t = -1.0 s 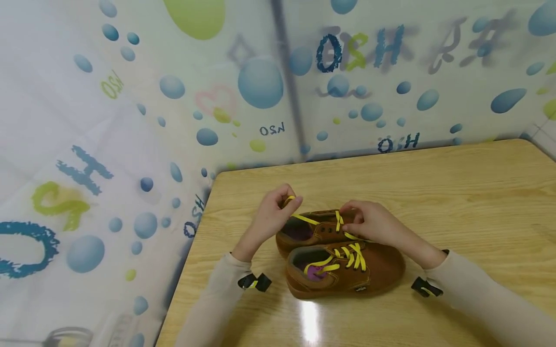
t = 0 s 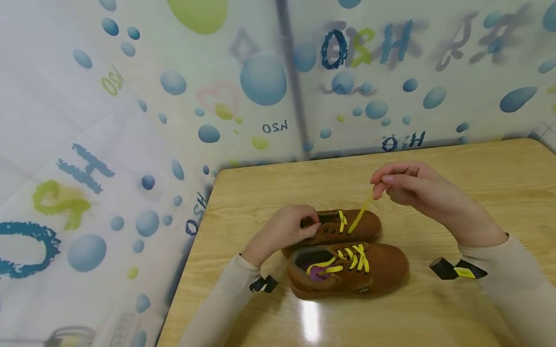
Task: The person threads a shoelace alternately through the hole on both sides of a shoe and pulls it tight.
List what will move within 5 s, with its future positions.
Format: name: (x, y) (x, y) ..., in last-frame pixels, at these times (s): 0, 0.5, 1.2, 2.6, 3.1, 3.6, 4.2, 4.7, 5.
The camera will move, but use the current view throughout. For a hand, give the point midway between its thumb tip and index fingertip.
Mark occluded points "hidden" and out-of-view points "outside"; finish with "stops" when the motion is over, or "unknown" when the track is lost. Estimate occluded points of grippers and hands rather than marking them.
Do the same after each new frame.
yellow shoelace: (354, 220) (350, 222) (345, 223) (345, 218) (341, 221) (341, 221) (340, 223) (338, 221) (332, 219)
left hand: (314, 226) (324, 221) (325, 215) (324, 204) (313, 219) (309, 227) (312, 232) (310, 225) (307, 222)
right hand: (374, 180) (340, 192) (331, 209) (336, 202) (340, 217) (337, 216) (338, 218) (338, 220) (336, 225)

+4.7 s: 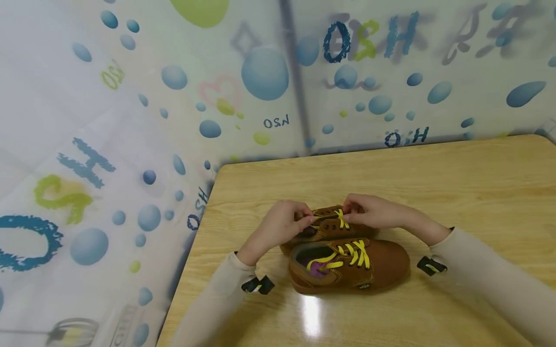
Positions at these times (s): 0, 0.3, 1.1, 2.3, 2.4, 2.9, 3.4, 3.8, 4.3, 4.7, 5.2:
left hand: (310, 221) (307, 219) (319, 226) (324, 227) (324, 228) (322, 229) (324, 229) (325, 228) (321, 227) (301, 213) (284, 210)
right hand: (339, 217) (337, 222) (326, 227) (326, 219) (326, 218) (324, 210) (339, 233) (335, 234) (331, 231) (342, 225) (340, 227)

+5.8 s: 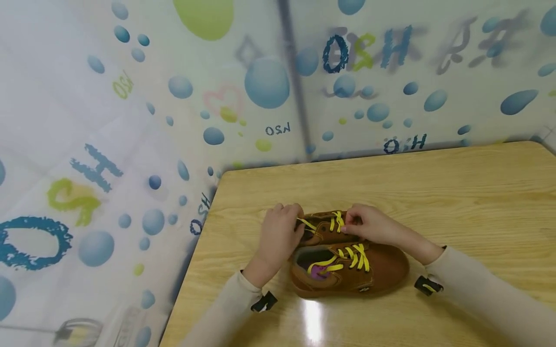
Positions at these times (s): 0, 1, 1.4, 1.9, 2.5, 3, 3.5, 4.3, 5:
yellow shoelace: (334, 222) (332, 223) (306, 220) (302, 221) (317, 227) (321, 227) (310, 222) (316, 214) (329, 211)
left hand: (300, 224) (300, 208) (302, 216) (302, 223) (304, 234) (301, 233) (307, 226) (306, 205) (310, 179)
right hand: (341, 230) (335, 221) (315, 224) (308, 221) (318, 217) (318, 218) (311, 219) (308, 217) (311, 194)

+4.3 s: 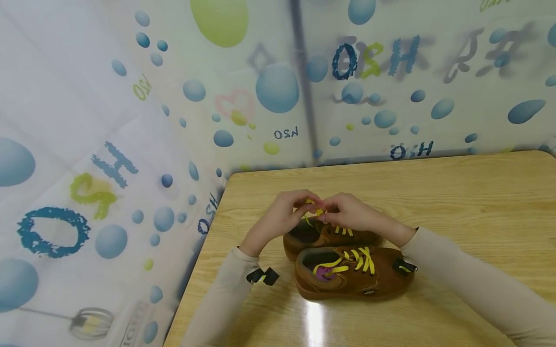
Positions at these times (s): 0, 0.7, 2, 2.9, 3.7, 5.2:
yellow shoelace: (323, 216) (335, 213) (345, 224) (344, 226) (343, 226) (339, 222)
left hand: (313, 206) (317, 181) (321, 200) (326, 218) (325, 220) (278, 187)
right hand: (314, 219) (318, 196) (324, 202) (335, 215) (327, 214) (333, 207)

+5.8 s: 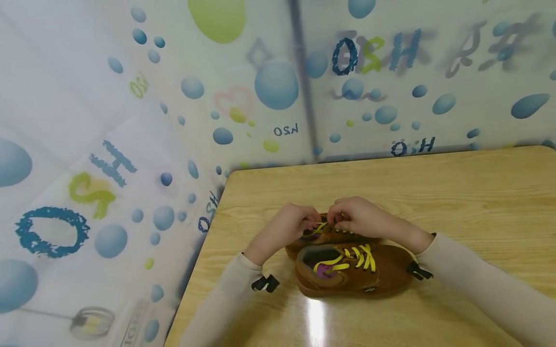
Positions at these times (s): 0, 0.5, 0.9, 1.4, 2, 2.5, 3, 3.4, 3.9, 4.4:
yellow shoelace: (325, 226) (339, 229) (341, 230) (319, 224) (326, 231) (328, 234) (334, 223) (338, 225) stops
left hand: (313, 224) (323, 226) (330, 231) (296, 194) (314, 232) (321, 230) (310, 218) (323, 219) (319, 214) (317, 223)
right hand: (328, 226) (330, 225) (330, 224) (332, 225) (331, 226) (331, 226) (325, 215) stops

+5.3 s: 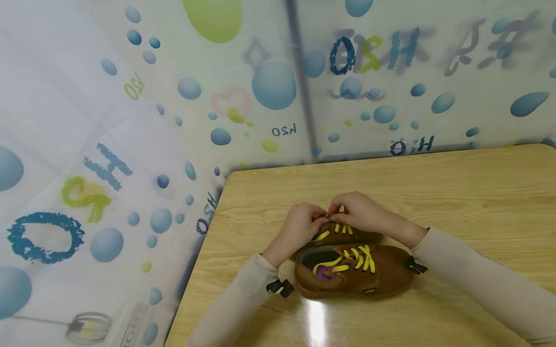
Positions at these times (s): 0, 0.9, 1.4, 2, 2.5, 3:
left hand: (325, 218) (315, 215) (312, 235) (312, 237) (314, 210) (316, 218)

